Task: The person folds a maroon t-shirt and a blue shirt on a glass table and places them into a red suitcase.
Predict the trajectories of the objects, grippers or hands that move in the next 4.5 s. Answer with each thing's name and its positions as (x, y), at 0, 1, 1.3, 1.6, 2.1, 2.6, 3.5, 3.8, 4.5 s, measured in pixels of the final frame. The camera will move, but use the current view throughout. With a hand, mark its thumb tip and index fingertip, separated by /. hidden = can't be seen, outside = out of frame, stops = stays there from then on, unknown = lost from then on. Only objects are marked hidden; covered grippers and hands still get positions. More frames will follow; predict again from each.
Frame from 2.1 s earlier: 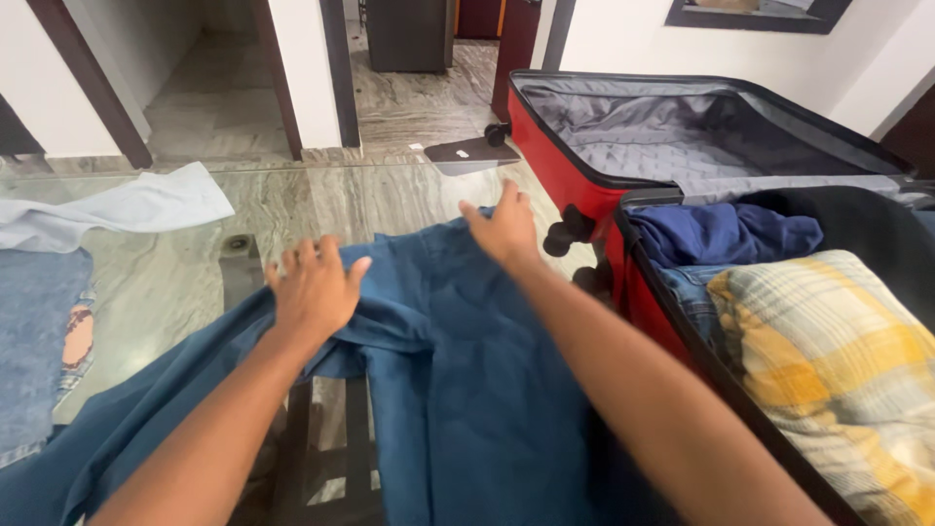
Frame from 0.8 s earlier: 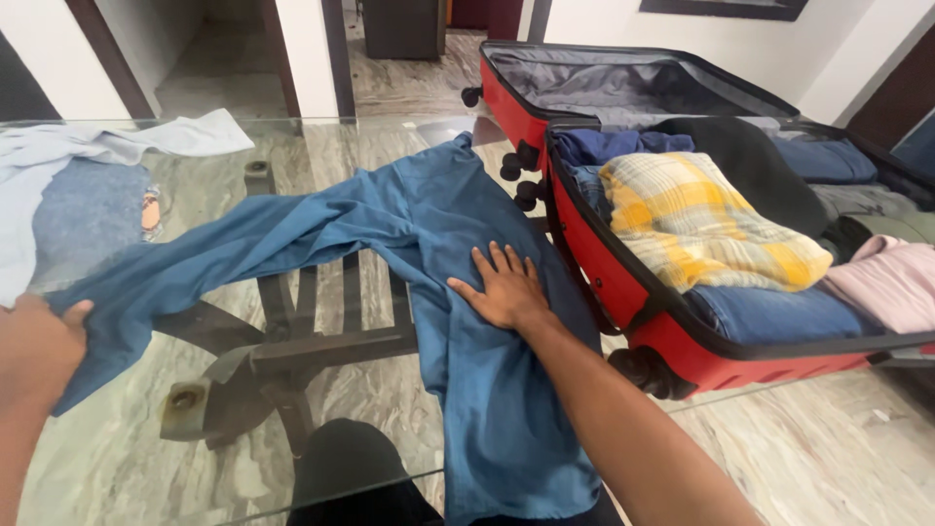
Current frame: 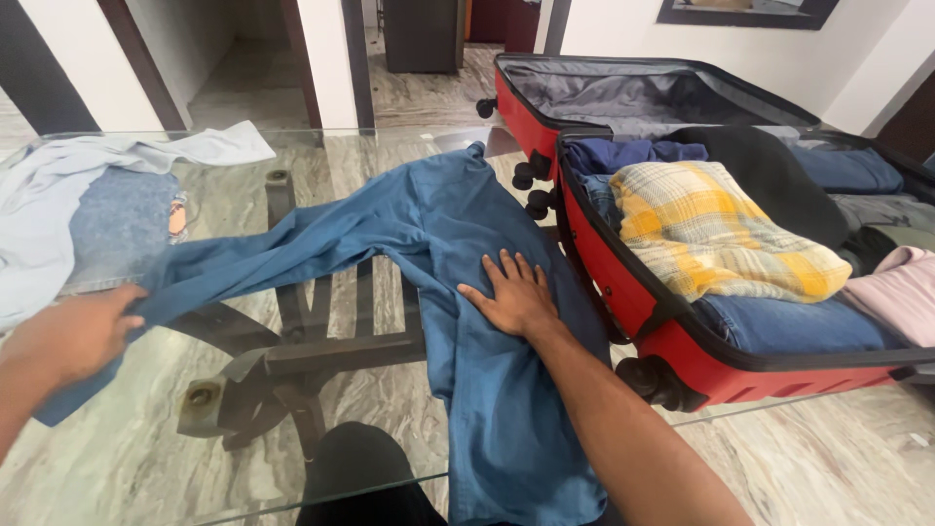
left hand: (138, 323)/(133, 292) (96, 255)/(74, 258) (127, 335)/(110, 326) (88, 318)/(77, 297) (121, 302)/(103, 305) (131, 331)/(104, 345) (184, 345)/(172, 348) (182, 318)/(191, 316) (127, 254)/(116, 236)

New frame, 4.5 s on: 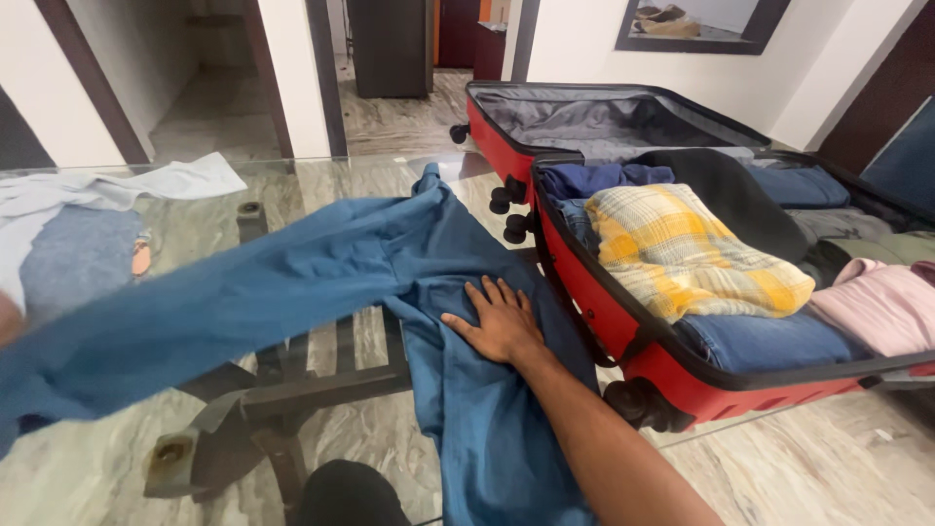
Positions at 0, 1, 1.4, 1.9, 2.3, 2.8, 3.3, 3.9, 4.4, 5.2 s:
blue long-sleeved shirt: (431, 300) (397, 267) (405, 286) (429, 277) (415, 282) (408, 295) stops
left hand: (87, 307)/(75, 289) (400, 230)/(374, 200) (418, 242)/(399, 234) (423, 262)/(404, 245) (434, 338)/(403, 303) (431, 352)/(399, 315) stops
right hand: (446, 318)/(471, 283) (417, 253)/(445, 225) (415, 254)/(435, 224) (433, 306)/(457, 279) (464, 421)/(481, 358) (467, 435)/(483, 371) stops

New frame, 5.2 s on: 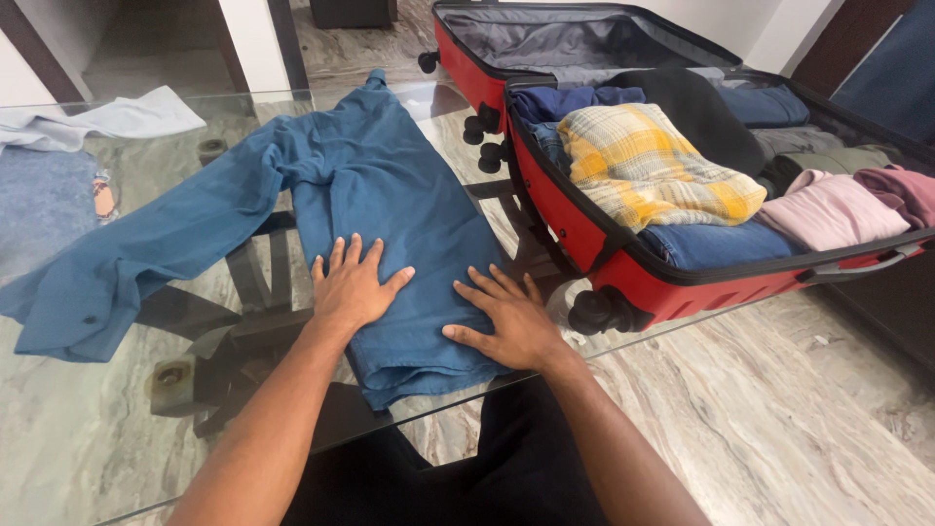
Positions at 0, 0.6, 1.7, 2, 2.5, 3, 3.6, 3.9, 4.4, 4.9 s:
blue long-sleeved shirt: (383, 219) (381, 219) (384, 221) (383, 220) (383, 220) (380, 223) (367, 235) (350, 226) (381, 251) (406, 268)
right hand: (445, 339)/(460, 288) (445, 338)/(460, 287) (445, 338)/(460, 287) (446, 339)/(460, 288) (445, 338)/(461, 288) (459, 426)/(452, 318) (376, 293)/(382, 244) (355, 244)/(366, 218) (419, 203)/(418, 215) (470, 276)/(486, 229)

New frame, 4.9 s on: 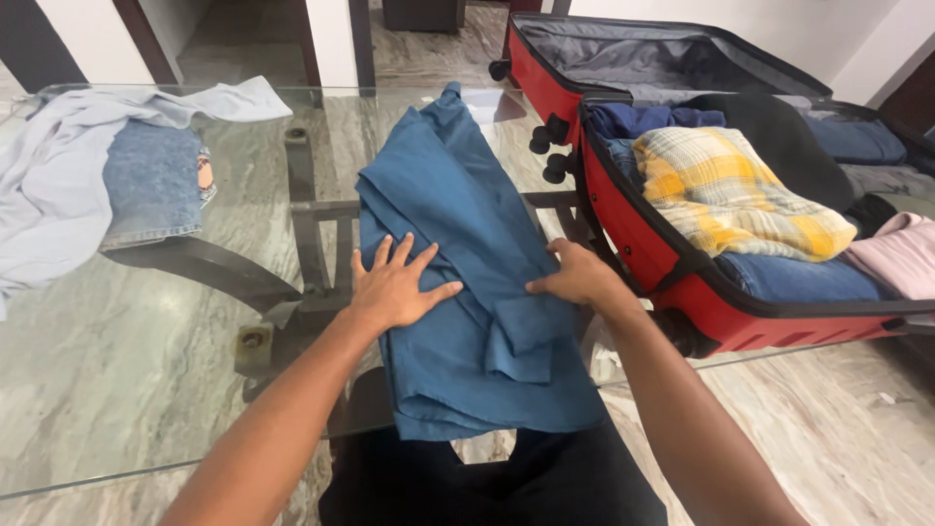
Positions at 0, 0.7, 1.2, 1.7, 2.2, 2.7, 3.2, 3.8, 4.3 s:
blue long-sleeved shirt: (467, 275) (446, 267) (443, 272) (446, 275) (449, 273) (422, 241) (419, 249) (407, 251) (413, 258)
left hand: (458, 290)/(432, 247) (437, 283)/(408, 241) (435, 284)/(403, 247) (435, 269)/(395, 238) (488, 446)/(477, 323) (448, 331)/(431, 309) (425, 323)/(400, 309) (395, 305)/(377, 292) (427, 339)/(396, 283)
right hand: (529, 290)/(549, 245) (458, 331)/(472, 277) (475, 441)/(476, 322) (499, 435)/(473, 330) (520, 383)/(489, 327) (476, 311)/(466, 280) (458, 296)/(458, 260) (460, 369)/(438, 300) (443, 279)/(440, 290)

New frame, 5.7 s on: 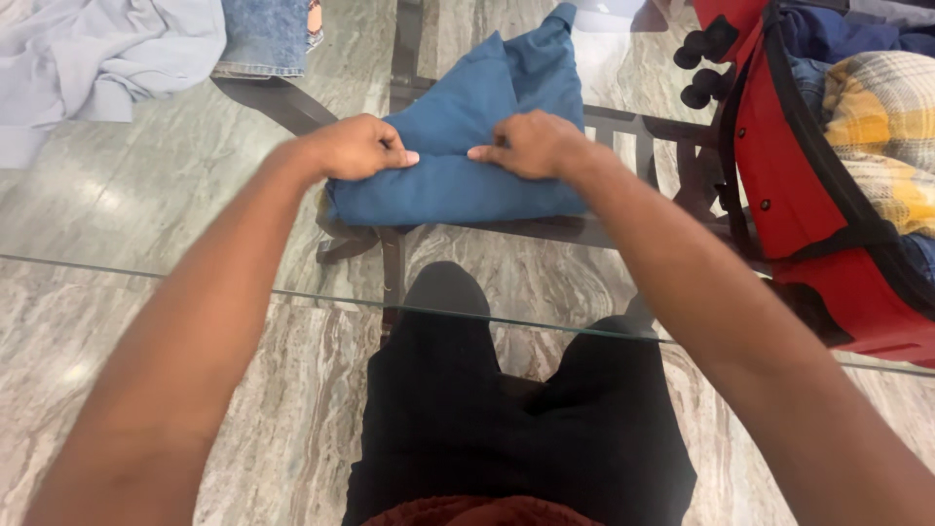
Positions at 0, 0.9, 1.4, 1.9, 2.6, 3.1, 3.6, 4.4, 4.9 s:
blue long-sleeved shirt: (470, 149) (462, 129) (481, 141) (490, 149) (496, 136) (497, 125) (490, 117) (492, 133) (498, 127)
left hand: (416, 158)/(397, 156) (458, 184)/(445, 149) (436, 160)/(408, 85) (448, 191)/(458, 151) (471, 129)/(442, 117) (504, 197)/(499, 133) (501, 164)/(481, 113) (519, 169)/(488, 110) (504, 177)/(500, 117)
right hand: (470, 152)/(501, 141) (481, 197)/(465, 137) (512, 141)/(499, 120) (512, 130)/(525, 112) (531, 127)/(540, 122) (528, 129)/(547, 116) (517, 165)/(526, 127) (528, 152)/(538, 129) (528, 135)/(544, 107)

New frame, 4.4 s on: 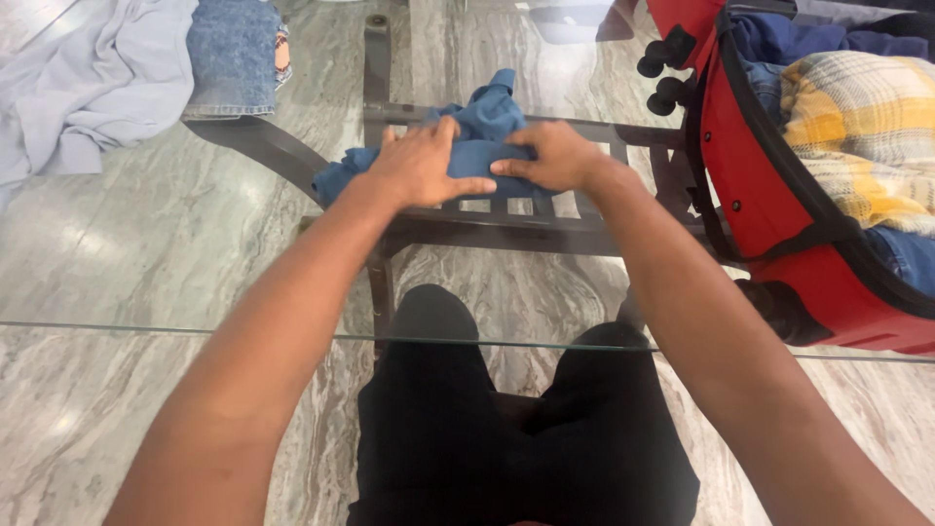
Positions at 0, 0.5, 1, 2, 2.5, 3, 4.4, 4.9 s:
blue long-sleeved shirt: (460, 155) (466, 149) (456, 146) (518, 162) (631, 114) outside outside outside
left hand: (490, 188)/(454, 133) (477, 197)/(466, 139) (452, 193)/(455, 132) (533, 183)/(508, 156) (653, 144)/(626, 86) outside outside outside
right hand: (497, 171)/(505, 147) (496, 154)/(508, 126) (491, 178)/(484, 124) (550, 203)/(532, 130) (673, 141)/(697, 73) unknown

